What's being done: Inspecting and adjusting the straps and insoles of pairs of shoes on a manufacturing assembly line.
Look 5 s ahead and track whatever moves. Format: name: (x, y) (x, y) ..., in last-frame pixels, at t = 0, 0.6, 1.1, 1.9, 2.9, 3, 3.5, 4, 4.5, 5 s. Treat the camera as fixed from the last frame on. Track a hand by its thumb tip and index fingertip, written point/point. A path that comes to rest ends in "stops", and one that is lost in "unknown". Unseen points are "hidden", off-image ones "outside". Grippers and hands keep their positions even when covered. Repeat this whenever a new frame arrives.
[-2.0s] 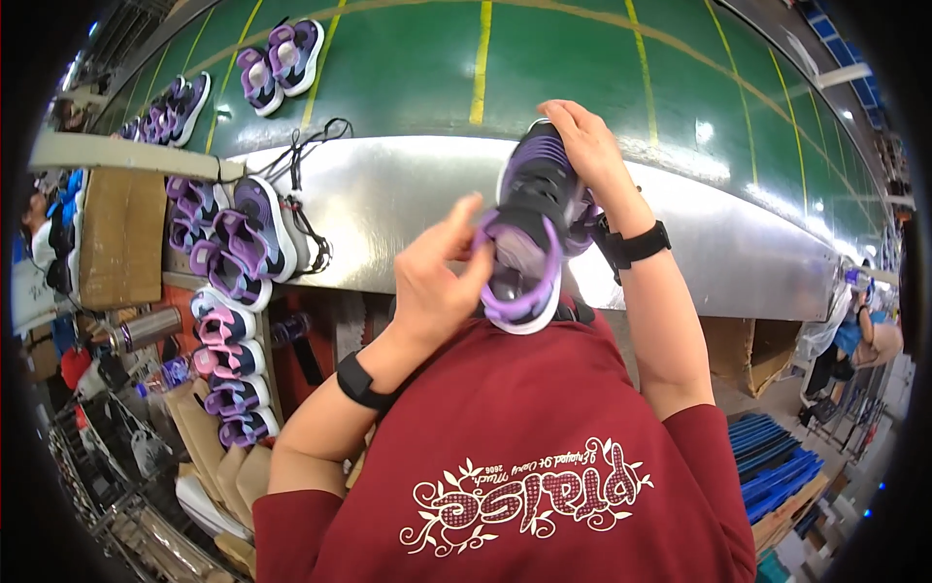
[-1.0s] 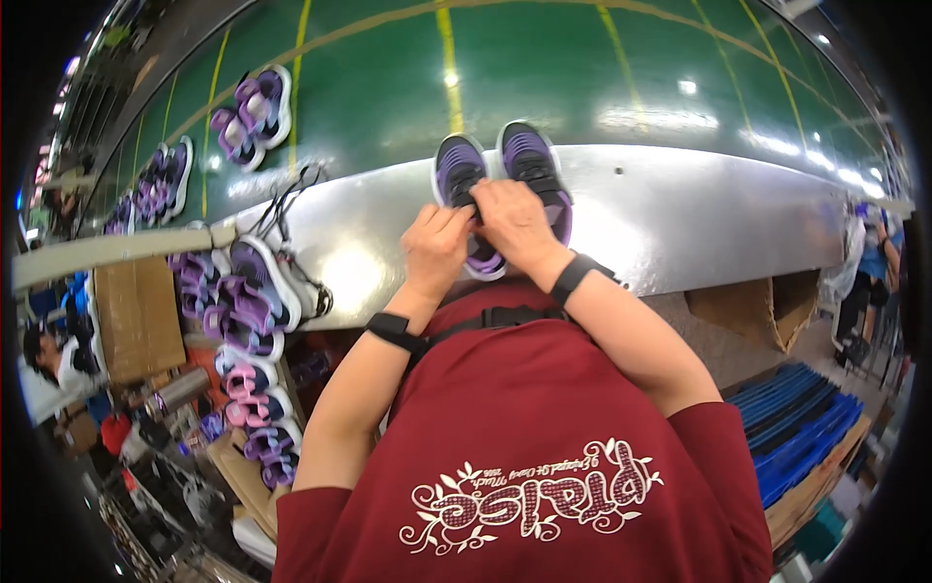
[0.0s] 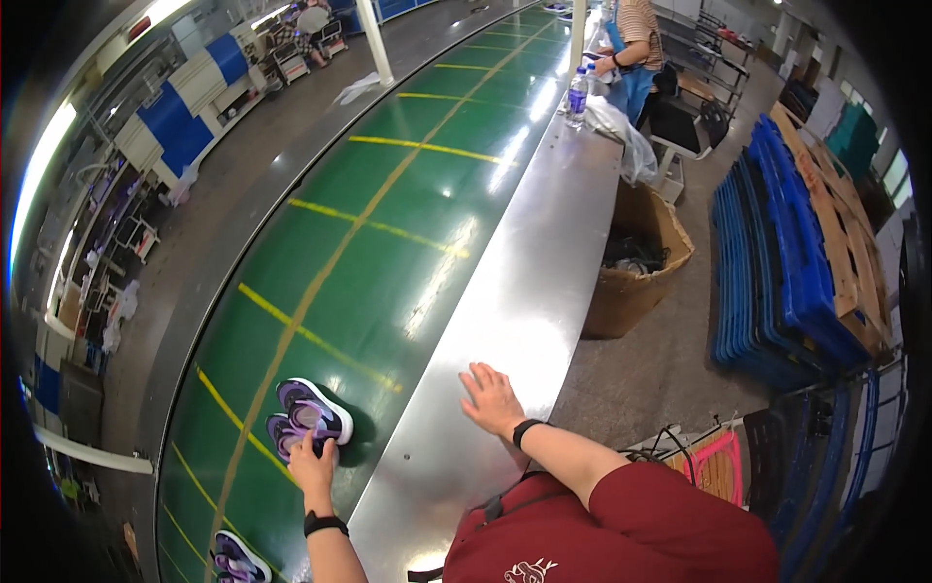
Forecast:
black and purple sneaker, left foot: outside outside outside (242, 569) outside outside outside stops
black and purple sneaker, right foot: (240, 558) (240, 558) (240, 558) (243, 543) (371, 548) (372, 549) (395, 541) (394, 540) (387, 549) (395, 542)
left hand: (336, 444)/(311, 436) (369, 543)/(343, 544) (399, 551)/(373, 554) (276, 562)/(251, 558) (441, 566)/(425, 567) (427, 565)/(417, 562) (399, 546)/(390, 540) (421, 557)/(405, 542) (417, 559)/(406, 548) (418, 564)/(406, 552)
right hand: (466, 402)/(466, 375) (460, 405)/(456, 377) (477, 373)/(472, 348) (458, 458)/(453, 434) (402, 527)/(385, 511) (406, 545)/(380, 523) (427, 538)/(400, 520) (436, 541)/(403, 522) (373, 537)/(392, 538) (411, 532)/(429, 533)

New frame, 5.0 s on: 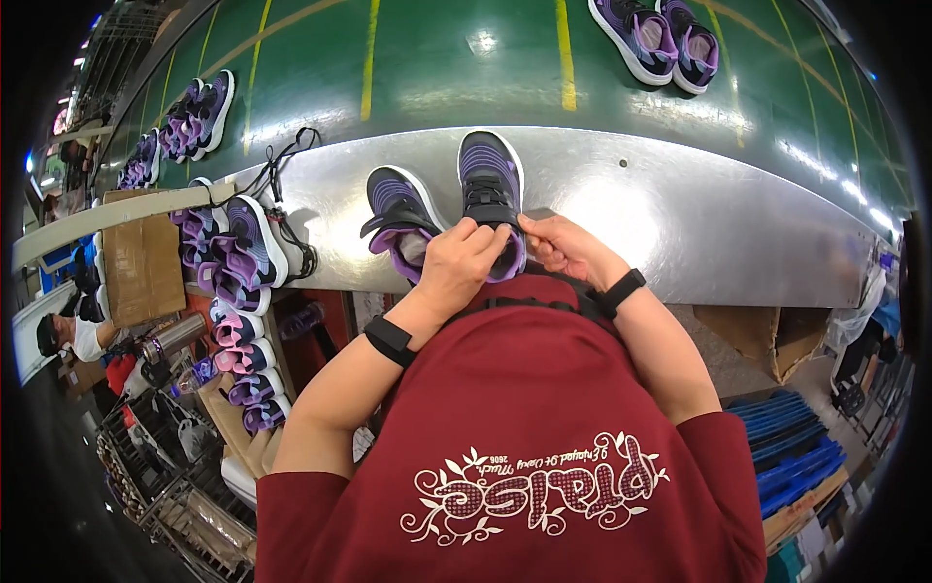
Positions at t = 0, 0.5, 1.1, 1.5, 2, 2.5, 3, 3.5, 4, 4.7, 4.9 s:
black and purple sneaker, left foot: (405, 223) (412, 227) (420, 224) (412, 222) (419, 218) (410, 220) (416, 209) (434, 199) (428, 200) (410, 210) (424, 248)
black and purple sneaker, right foot: (492, 203) (496, 203) (514, 175) stops
left hand: (490, 250)/(507, 228) (454, 263)/(446, 251) (408, 246)/(400, 234) (401, 242)/(383, 217) (414, 246)/(427, 226) (420, 260)/(420, 231) (381, 199)/(391, 217) (412, 195)/(421, 219) (413, 193)/(416, 218) (379, 158)/(386, 201) (405, 213)/(409, 247)
right hand: (522, 215)/(536, 237) (516, 244)/(531, 196) (459, 238)/(456, 196) (443, 226)/(425, 197) (452, 225)/(449, 191) (447, 232)/(439, 196) (415, 283)/(441, 259) (441, 247)/(472, 249) (434, 252)/(457, 247) (420, 281)/(446, 267) (431, 322)/(446, 311)

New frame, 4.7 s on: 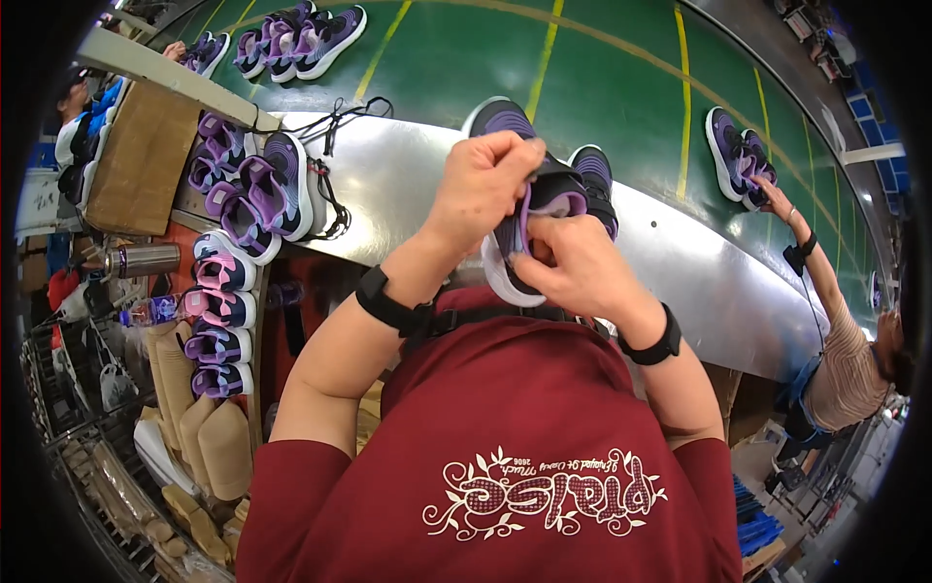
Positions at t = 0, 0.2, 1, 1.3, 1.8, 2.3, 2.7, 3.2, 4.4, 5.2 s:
black and purple sneaker, left foot: (524, 197) (536, 232) (573, 259) (566, 268) (571, 277) (588, 273) (571, 253) (534, 207) (685, 127) (685, 127)
black and purple sneaker, left foot: (288, 48) (288, 48) (288, 48) (288, 48) (288, 48) (288, 48) (288, 48) (288, 48) (288, 48) (370, 31)
black and purple sneaker, right foot: (329, 41) (329, 41) (329, 41) (329, 41) (329, 41) (329, 41) (329, 41) (329, 41) (329, 41) (424, 3)
left hand: (541, 139)/(530, 176) (545, 193)/(535, 223) (582, 277)/(552, 304) (558, 305)/(531, 333) (554, 314)/(502, 333) (571, 310)/(524, 319) (554, 313)/(529, 212) (514, 247)/(492, 204) (579, 187)/(594, 154) (418, 65)/(398, 55)
right hand: (518, 261)/(540, 258) (531, 299)/(541, 294) (537, 143)/(545, 141) (536, 152)/(540, 153) (552, 153)/(559, 155) (573, 144)/(572, 152) (560, 132)/(568, 132) (675, 228)/(683, 219) (690, 275)/(705, 262) (602, 264)/(602, 250)

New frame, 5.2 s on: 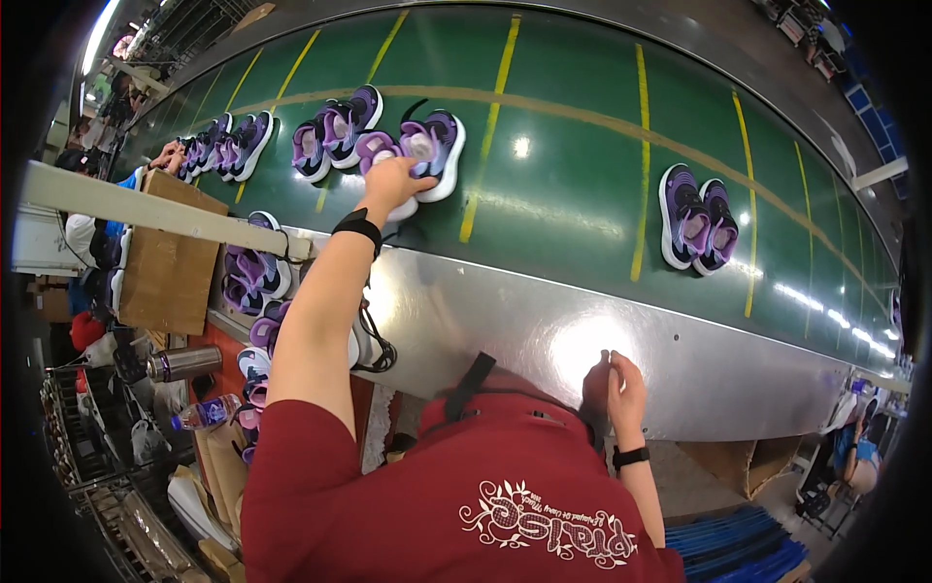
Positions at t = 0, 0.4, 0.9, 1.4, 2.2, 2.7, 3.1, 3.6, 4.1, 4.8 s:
black and purple sneaker, left foot: (383, 169) (512, 317) (515, 345) (515, 345) (515, 345) (515, 345) (521, 343) (514, 344) (525, 348) (519, 342)
black and purple sneaker, right foot: (434, 153) (580, 319) (587, 349) (585, 348) (590, 355) (591, 354) (593, 356) (618, 345) stops
left hand: (434, 186)/(413, 172) (563, 379)/(551, 356) (568, 368)/(568, 341) (592, 381)/(603, 365) (585, 388)/(601, 375) (578, 383)/(599, 374) (537, 394)/(539, 377) (500, 356)/(496, 335) (524, 362)/(526, 342) (534, 380)/(539, 364)
right hand: (617, 372)/(617, 359) (580, 341)/(597, 308) (600, 373)/(592, 354) (594, 375)/(610, 347) (619, 354)/(621, 371) (596, 367)/(602, 387) (593, 381)/(612, 350) (589, 360)/(603, 321) (544, 368)/(545, 331) (547, 377)/(548, 333)

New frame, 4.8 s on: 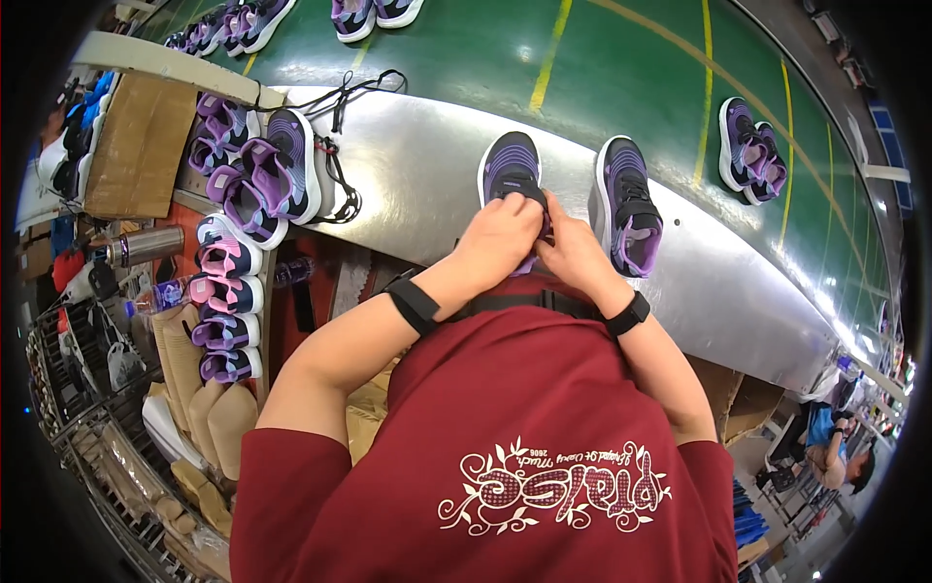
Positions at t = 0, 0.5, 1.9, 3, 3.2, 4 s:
black and purple sneaker, left foot: (513, 198) (518, 194) (621, 269) (637, 265) (623, 263) (621, 270)
left hand: (527, 241)/(534, 221) (497, 169)/(482, 182) (614, 318)/(587, 320) (668, 297)/(639, 325) (668, 301)/(634, 327) (606, 320)/(582, 322)
right hand: (542, 240)/(547, 190) (485, 254)/(509, 252) (693, 211)/(714, 188) (682, 133)/(654, 140) (606, 114)/(624, 137) (626, 147)/(622, 162)

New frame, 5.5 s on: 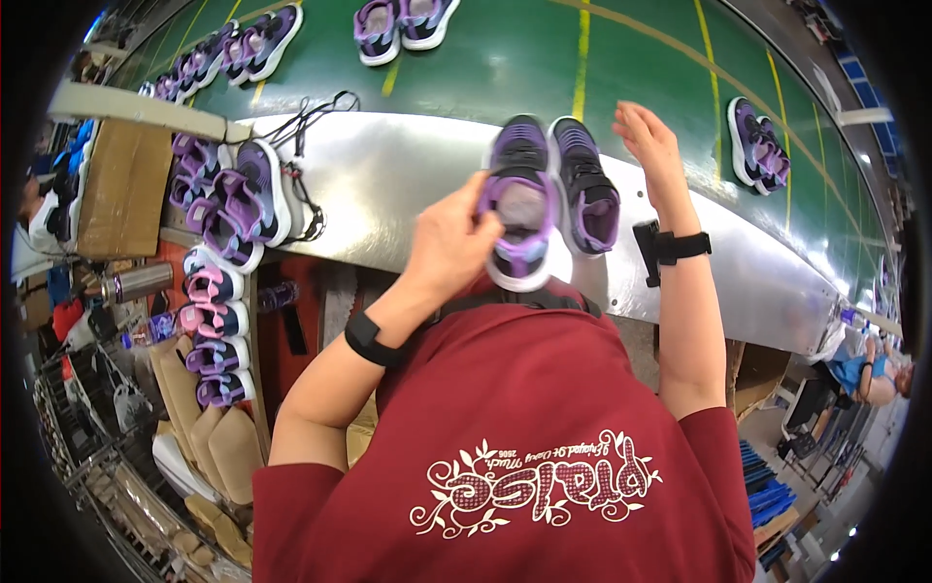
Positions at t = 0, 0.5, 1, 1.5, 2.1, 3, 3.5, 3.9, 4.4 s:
black and purple sneaker, left foot: (520, 203) (518, 179) (514, 175) (583, 153) (672, 86) stops
black and purple sneaker, right foot: (585, 184) (585, 184) (585, 184) (631, 174) (710, 112) stops
black and purple sneaker, left foot: (377, 31) (377, 31) (377, 31) (377, 31) (377, 31) (440, 160) (433, 185) stops
black and purple sneaker, right foot: (427, 20) (427, 20) (427, 20) (427, 20) (427, 20) (506, 157) (523, 196) (523, 203) (518, 196)
left hand: (491, 216)/(488, 178) (513, 196)/(534, 163) (518, 258)/(531, 203) (609, 238)/(606, 214) (512, 78)/(513, 45) (487, 232)/(477, 210) (540, 252)/(527, 232) (508, 224)/(496, 200) (526, 228)/(538, 199)
right hand: (630, 108)/(618, 104) (654, 224)/(668, 204) (640, 221)/(656, 201) (638, 223)/(653, 200) (649, 233)/(662, 210) (660, 230)/(670, 208) (627, 212)/(623, 194) (543, 225)/(525, 211) (541, 231)/(555, 191)

